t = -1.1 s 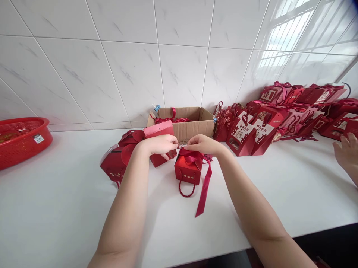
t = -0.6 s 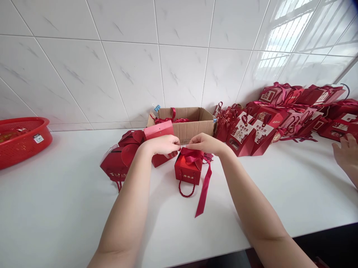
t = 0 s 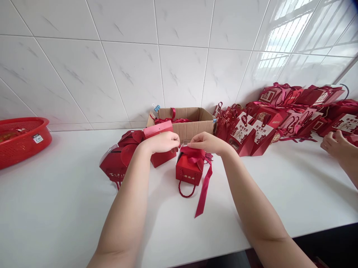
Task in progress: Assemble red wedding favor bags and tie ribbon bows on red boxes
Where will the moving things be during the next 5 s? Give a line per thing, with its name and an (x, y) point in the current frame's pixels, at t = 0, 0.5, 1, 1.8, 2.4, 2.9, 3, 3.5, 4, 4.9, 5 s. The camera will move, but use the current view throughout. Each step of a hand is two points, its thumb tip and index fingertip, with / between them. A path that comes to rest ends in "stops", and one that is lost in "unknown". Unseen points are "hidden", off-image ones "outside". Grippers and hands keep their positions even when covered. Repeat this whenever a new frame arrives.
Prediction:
small red gift box with rope handle: (190, 168) (188, 168) (184, 168) (182, 168) (182, 169) (181, 169) (181, 168) (184, 183) (183, 191) stops
red satin ribbon: (201, 159) (190, 154) (184, 154) (168, 144) (171, 139) (169, 136) (168, 135) (170, 135) (172, 138) stops
left hand: (180, 145)/(177, 149) (146, 105)/(151, 107) (135, 100)/(141, 103) (138, 100)/(142, 101) (152, 101)/(156, 100) (163, 103)/(157, 98) (162, 101)/(156, 98) (164, 97)/(151, 102) (166, 104)/(161, 99) (159, 87)/(170, 98) (149, 79)/(172, 95)
right hand: (186, 145)/(196, 152) (198, 155)/(201, 150) (199, 166)/(207, 167) (209, 142)/(207, 143) (211, 122)/(210, 123) (204, 120)/(199, 116) (209, 113)/(204, 119) (223, 108)/(215, 111) (220, 106)/(213, 110) (214, 108)/(212, 116) (203, 115)/(202, 122)

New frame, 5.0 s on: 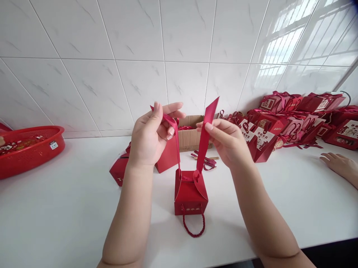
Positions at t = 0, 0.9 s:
red satin ribbon: (178, 145) (186, 141)
left hand: (163, 98)/(180, 109) (188, 121)/(182, 132)
right hand: (206, 125)/(205, 131) (187, 139)/(186, 140)

